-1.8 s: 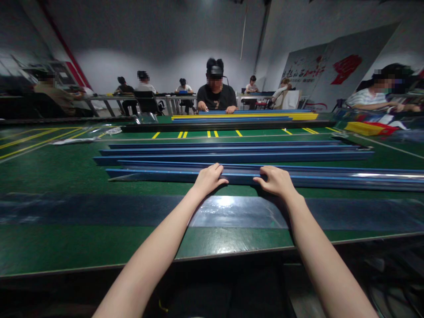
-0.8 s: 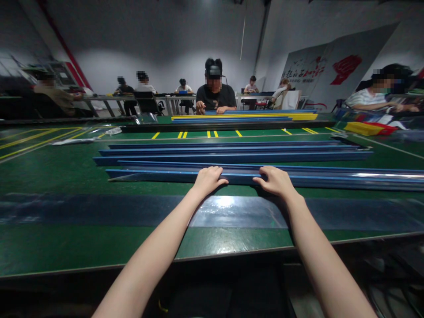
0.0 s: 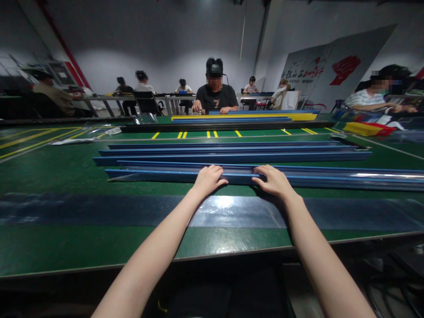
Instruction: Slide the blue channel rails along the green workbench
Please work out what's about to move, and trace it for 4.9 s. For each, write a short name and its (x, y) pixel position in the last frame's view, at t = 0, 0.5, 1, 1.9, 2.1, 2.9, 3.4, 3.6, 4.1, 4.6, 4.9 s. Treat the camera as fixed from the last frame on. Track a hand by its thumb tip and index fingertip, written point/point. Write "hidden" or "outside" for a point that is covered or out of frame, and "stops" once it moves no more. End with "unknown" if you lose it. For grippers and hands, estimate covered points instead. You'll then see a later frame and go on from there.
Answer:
long blue channel rail: (271, 177) (272, 177) (272, 177) (281, 177) (285, 177) (286, 177) (286, 178) (286, 178) (295, 178) stops
right hand: (253, 178)/(253, 174) (247, 179)/(249, 175) (240, 178)/(243, 180) (252, 177)/(255, 180) (257, 178)/(260, 180) (255, 178)/(257, 177) (240, 180)/(245, 179) (242, 178)/(247, 180) (256, 177)/(261, 180) (256, 178)/(261, 179) (247, 177)/(251, 179)

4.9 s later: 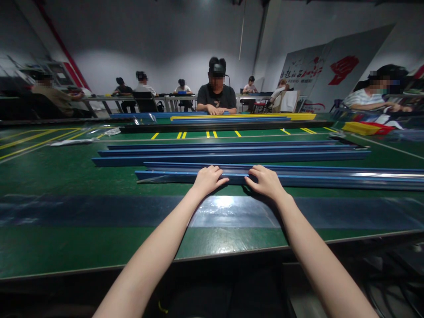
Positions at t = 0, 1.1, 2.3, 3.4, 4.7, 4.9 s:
right hand: (247, 177)/(251, 179) (252, 178)/(256, 178) (258, 178)/(261, 177) (246, 179)/(249, 179) stops

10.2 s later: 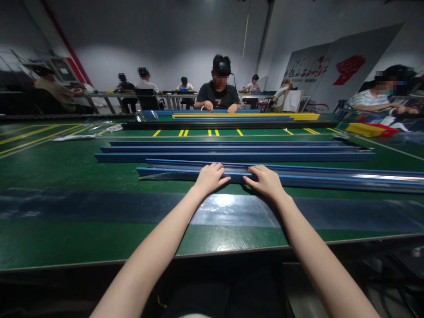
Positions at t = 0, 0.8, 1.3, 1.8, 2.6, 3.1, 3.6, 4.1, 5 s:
long blue channel rail: (297, 178) (297, 178) (297, 177) (297, 177) (298, 177) (299, 177) (306, 179) (306, 178) (302, 178)
left hand: (229, 178)/(223, 174) (229, 178)/(223, 175) (229, 178)/(223, 175) (229, 178)/(223, 175) (229, 178)/(223, 175) (229, 179)/(224, 174) (231, 179)/(224, 175) (231, 179)/(222, 176) (211, 182)/(207, 175)
right hand: (244, 177)/(247, 175) (245, 178)/(247, 176) (244, 178)/(247, 176) (244, 178)/(247, 176) (242, 179)/(245, 177) (244, 177)/(248, 179) (256, 177)/(260, 181) (256, 178)/(259, 180) (240, 179)/(240, 178)

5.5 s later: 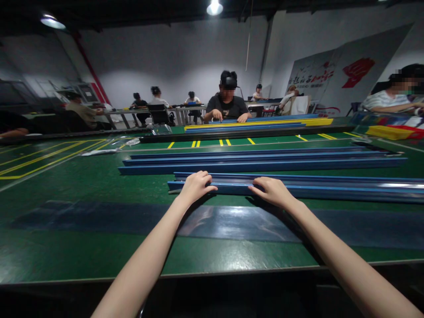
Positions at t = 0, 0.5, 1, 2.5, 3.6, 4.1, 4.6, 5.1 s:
long blue channel rail: (313, 187) (307, 189) (306, 190) (297, 190) (295, 190) (307, 189) (314, 190) (308, 188)
left hand: (217, 189)/(209, 185) (217, 191)/(210, 188) (210, 191)/(203, 188) (199, 193)/(194, 191) (197, 195)/(189, 192) (223, 195)/(216, 191) (256, 195)/(250, 190) (239, 190)/(234, 188)
right hand: (250, 187)/(253, 189) (240, 189)/(249, 191) (235, 190)/(242, 192) (221, 193)/(223, 189) (218, 191)/(222, 191) (256, 191)/(255, 190) (271, 191)/(271, 193) (255, 189)/(255, 190)

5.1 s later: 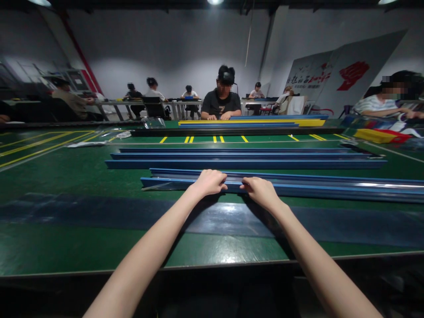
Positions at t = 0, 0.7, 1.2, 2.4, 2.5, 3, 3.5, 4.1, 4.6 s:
long blue channel rail: (291, 186) (281, 186) (270, 184) (239, 181) (236, 181) (215, 179) (200, 176) (195, 172) (194, 168)
left hand: (227, 187)/(223, 184) (198, 186)/(196, 183) (230, 185)/(228, 182) (223, 184)/(222, 182) (219, 183)/(218, 181) (194, 180)/(193, 179) (204, 169)/(201, 168) (196, 165)/(197, 162) (196, 164)/(196, 162)
right hand: (242, 186)/(243, 187) (264, 186)/(261, 187) (239, 184)/(236, 184) (239, 183)/(240, 185) (237, 185)/(239, 184) (269, 183)/(269, 183) (247, 180)/(248, 180) (249, 163)/(248, 160) (245, 161)/(249, 165)

